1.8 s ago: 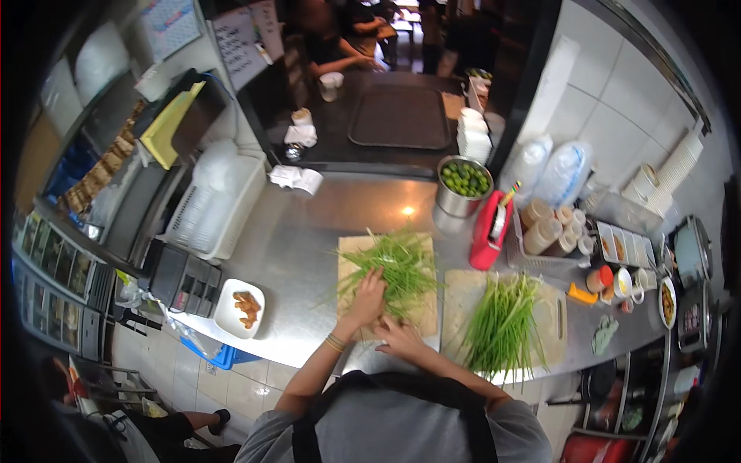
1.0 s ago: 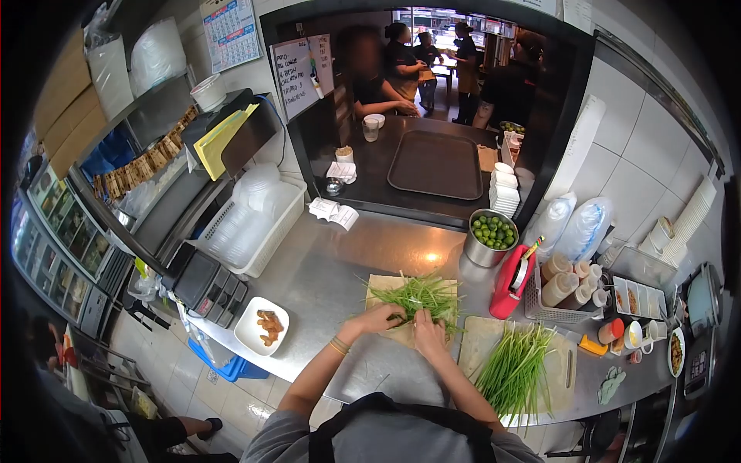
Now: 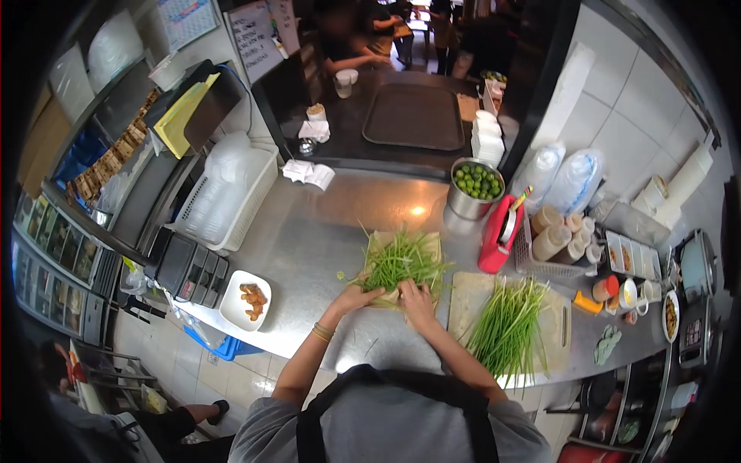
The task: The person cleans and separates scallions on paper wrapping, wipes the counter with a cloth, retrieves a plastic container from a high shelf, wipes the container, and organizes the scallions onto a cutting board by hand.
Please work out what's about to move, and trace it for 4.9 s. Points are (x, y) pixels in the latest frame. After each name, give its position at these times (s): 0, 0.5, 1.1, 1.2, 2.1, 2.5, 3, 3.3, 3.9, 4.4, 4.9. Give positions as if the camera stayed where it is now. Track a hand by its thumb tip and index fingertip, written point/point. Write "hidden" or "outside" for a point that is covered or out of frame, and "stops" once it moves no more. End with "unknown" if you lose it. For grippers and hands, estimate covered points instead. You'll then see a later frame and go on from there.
pile of scallion trimmings: (402, 264) (404, 270) (372, 270) (359, 270) (260, 348) (291, 416) (349, 382) stops
brown paper wrapping: (403, 272) (407, 274) (375, 279) (362, 278) (271, 362) (300, 425) (361, 395) (368, 391) (364, 395) stops
white wiping tissue: hidden hidden (459, 266) (459, 266) (459, 266) (354, 317) (255, 427) (274, 435) (349, 293) (291, 337) (329, 376)
left hand: (382, 291)/(376, 267) (384, 303)/(379, 281) (346, 299)/(345, 290) (331, 303)/(330, 296) (270, 392)/(262, 380) (295, 450)/(294, 445) (339, 405)/(337, 397) (348, 402)/(345, 395) (340, 404)/(342, 401) (340, 401)/(336, 394) (344, 399)/(341, 394)
right hand: (401, 295)/(401, 288) (395, 291)/(395, 276) (454, 243)/(459, 235) (464, 239)/(471, 228) (430, 244)/(441, 226) (383, 268)/(373, 252) (360, 330)/(353, 326) (391, 336)/(386, 330) (417, 242)/(413, 231) (350, 316)/(337, 306) (380, 352)/(373, 346)

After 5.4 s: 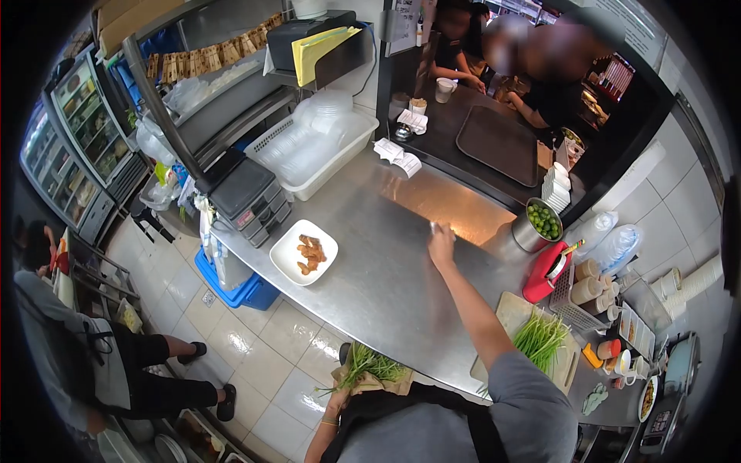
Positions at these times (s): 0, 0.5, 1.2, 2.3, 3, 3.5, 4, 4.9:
pile of scallion trimmings: (372, 365) (365, 362) (371, 366) (385, 374) (329, 385) (371, 343) (407, 321) (427, 311)
brown paper wrapping: (375, 379) (372, 376) (377, 380) (387, 390) (337, 398) (379, 357) (408, 335) (434, 325)
white wiping tissue: (434, 228) (360, 300) (384, 299) (447, 347) (364, 364) (418, 335) (418, 326) (445, 312)
left hand: (351, 377)/(351, 373) (349, 378)/(346, 373) (355, 381)/(355, 375) (367, 393)/(368, 387) (331, 416)/(327, 409) (351, 380)/(348, 368) (387, 352)/(386, 340) (402, 347)/(401, 335)
right hand: (435, 233)/(434, 222) (371, 307)/(357, 303) (393, 306)/(381, 299) (451, 354)/(446, 345) (371, 362)/(364, 357) (428, 341)/(429, 339) (430, 334)/(424, 331) (456, 353)/(499, 287)

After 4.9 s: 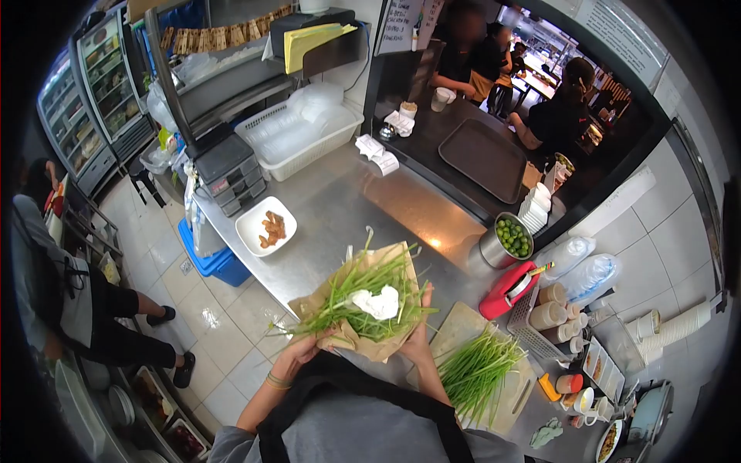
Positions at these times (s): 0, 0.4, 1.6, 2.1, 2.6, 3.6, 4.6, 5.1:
pile of scallion trimmings: (359, 297) (378, 294) (370, 331) (277, 364) (176, 418) (123, 401) (120, 269) (120, 209)
brown paper wrapping: (364, 313) (380, 307) (384, 316) (298, 353) (189, 415) (128, 403) (121, 261) (120, 201)
left hand: (332, 330)/(335, 319) (342, 329)/(339, 313) (375, 336)/(375, 317) (295, 387)/(292, 359) (193, 438)/(182, 410) (138, 421)/(136, 409) (136, 283)/(136, 265) (125, 220)/(127, 210)
right hand: (377, 344)/(435, 286) (393, 341)/(443, 290) (373, 336)/(386, 318) (288, 404)/(293, 366) unknown

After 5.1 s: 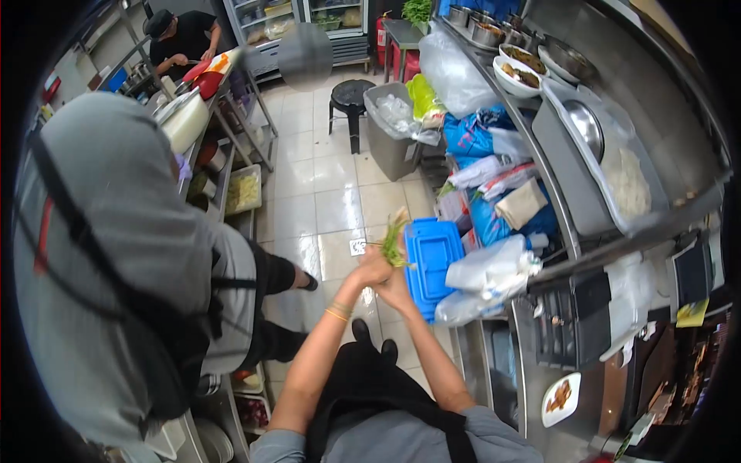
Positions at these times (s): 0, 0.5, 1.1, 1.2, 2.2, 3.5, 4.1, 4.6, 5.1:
pile of scallion trimmings: (394, 243) (403, 127) (395, 107) (404, 105) hidden hidden hidden hidden hidden
brown paper wrapping: (398, 229) (407, 127) (391, 105) (401, 104) hidden hidden hidden hidden hidden
left hand: (390, 260)/(396, 239) (401, 141)/(406, 130) (389, 106)/(390, 104) (398, 106)/(401, 103) (397, 194)/(402, 198) outside outside outside unknown
right hand: (363, 276)/(383, 237) (374, 164)/(379, 146) (397, 166)/(423, 163) (403, 199)/(433, 200) (312, 186)/(303, 198) outside outside unknown

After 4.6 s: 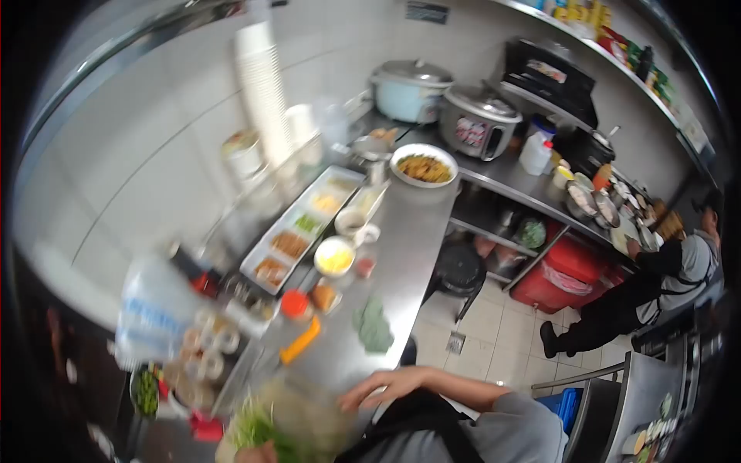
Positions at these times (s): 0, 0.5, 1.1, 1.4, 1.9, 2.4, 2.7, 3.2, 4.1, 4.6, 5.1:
round green lid: hidden hidden hidden hidden outside outside outside outside outside (511, 6) (523, 296)
larger clear plastic tub: hidden hidden hidden (533, 5) (533, 5) (533, 5) (530, 1) (535, 1) (542, 7) (519, 25) (496, 320)

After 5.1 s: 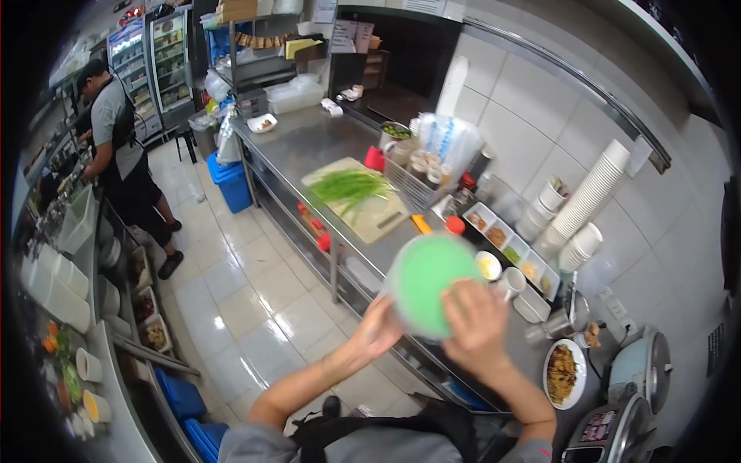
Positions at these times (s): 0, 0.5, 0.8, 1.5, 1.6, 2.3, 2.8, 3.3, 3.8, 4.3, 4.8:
round green lid: (438, 285) (360, 219) (366, 169) (328, 143) (320, 144) (309, 167) (306, 158) (310, 153) (308, 166) (347, 280) (353, 305)
larger clear plastic tub: (417, 295) (326, 243) (315, 149) (292, 113) (274, 122) (260, 147) (245, 157) (270, 138) (309, 160) (350, 242) (345, 304)
smaller clear plastic tub: hidden hidden (306, 149) (322, 141) stops
round translucent lid: hidden hidden (350, 177) (321, 161) (313, 162) (306, 180) (298, 168) (306, 164) stops
left hand: (398, 294)/(412, 283) (289, 229)/(304, 228) (295, 134)/(301, 136) (284, 104)/(286, 103) (265, 110)/(269, 109) (253, 141)/(255, 138) (241, 149)/(242, 148) (257, 137)/(262, 133) (281, 156)/(290, 141) (319, 211)/(369, 206) (331, 286)/(388, 307)
right hand: (453, 332)/(450, 295) (363, 239)/(364, 223) (372, 173)/(374, 170) (335, 143)/(333, 144) (330, 142)/(326, 145) (315, 162)/(325, 162) (321, 151)/(321, 152) (317, 153)/(319, 153) (307, 177)/(310, 176) (318, 280)/(326, 284) (328, 302)/(374, 297)

